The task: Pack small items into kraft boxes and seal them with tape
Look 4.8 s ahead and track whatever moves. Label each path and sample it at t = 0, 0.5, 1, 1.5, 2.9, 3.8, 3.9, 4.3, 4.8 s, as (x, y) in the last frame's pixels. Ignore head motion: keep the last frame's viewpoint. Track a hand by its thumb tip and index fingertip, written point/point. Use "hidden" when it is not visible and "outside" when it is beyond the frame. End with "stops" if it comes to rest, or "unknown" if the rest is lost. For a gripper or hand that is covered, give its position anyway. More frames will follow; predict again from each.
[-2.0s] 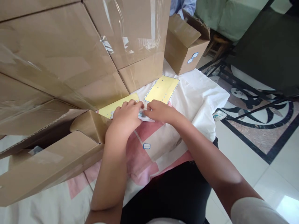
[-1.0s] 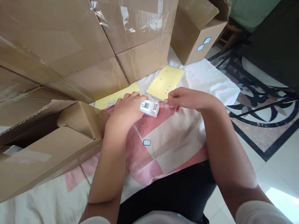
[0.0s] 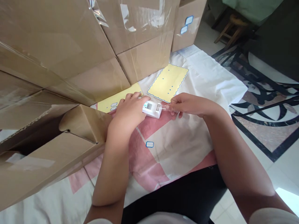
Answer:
kraft box (first one packed): (49, 152) (49, 152) (49, 152) (49, 152) (49, 152) (70, 154) (71, 153) (73, 148) (85, 134)
strip of clear tape: (166, 108) (165, 108) (167, 104) (160, 98) outside (47, 154) (60, 147) (70, 135) (70, 135)
left hand: (146, 109)/(150, 102) (144, 108)/(150, 101) (149, 106)/(154, 93) (157, 95)/(155, 100) outside (31, 164)/(17, 169) (49, 158)/(31, 158) (64, 140)/(64, 113) (57, 126)/(67, 112)
right hand: (161, 111)/(175, 114) (159, 113)/(169, 114) (166, 108)/(179, 106) (153, 106)/(171, 105) (167, 149)/(174, 154) (73, 151)/(63, 126) (73, 152)/(63, 127) (75, 149)/(66, 126) (131, 141)/(135, 137)

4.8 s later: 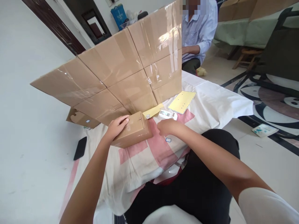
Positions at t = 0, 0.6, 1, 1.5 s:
blue-bordered label sticker: (168, 140) (156, 131) (147, 124) (147, 124)
right hand: (156, 134)/(159, 132) (159, 131)/(159, 131) (149, 122)/(148, 119) (148, 125)/(149, 124)

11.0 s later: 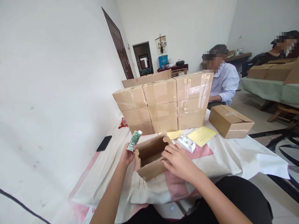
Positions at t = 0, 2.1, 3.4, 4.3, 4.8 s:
kraft box with tabbed flaps: (153, 157) (153, 154) (154, 155) (156, 152) (152, 151)
green and white tube: (134, 141) (167, 162) hidden hidden hidden
left hand: (130, 139)/(135, 142) (163, 162)/(163, 157) (153, 164)/(151, 151) (154, 160)/(152, 148) (196, 167)/(195, 153)
right hand: (164, 159)/(165, 160) (167, 162)/(162, 156) (165, 155)/(164, 147) (189, 132)/(186, 139) (190, 138)/(190, 146)

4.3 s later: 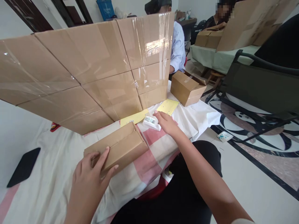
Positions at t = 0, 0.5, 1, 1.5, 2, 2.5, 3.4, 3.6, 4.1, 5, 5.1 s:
kraft box with tabbed flaps: (117, 149) (110, 151) stops
white tape dispenser: (152, 123) (152, 122) (156, 127) (156, 127) (158, 128) stops
left hand: (114, 163)/(108, 148) (166, 145)/(163, 132) (161, 128)/(150, 117) (162, 129)/(152, 118) stops
right hand: (154, 110)/(152, 119) (156, 116)/(157, 125) (156, 119)/(158, 126) (153, 119)/(161, 123) (155, 122)/(163, 127) (157, 124)/(163, 130) (160, 129)/(165, 134) (160, 129)/(166, 134) (162, 134)/(168, 138) (158, 131)/(165, 132) (158, 130)/(165, 133)

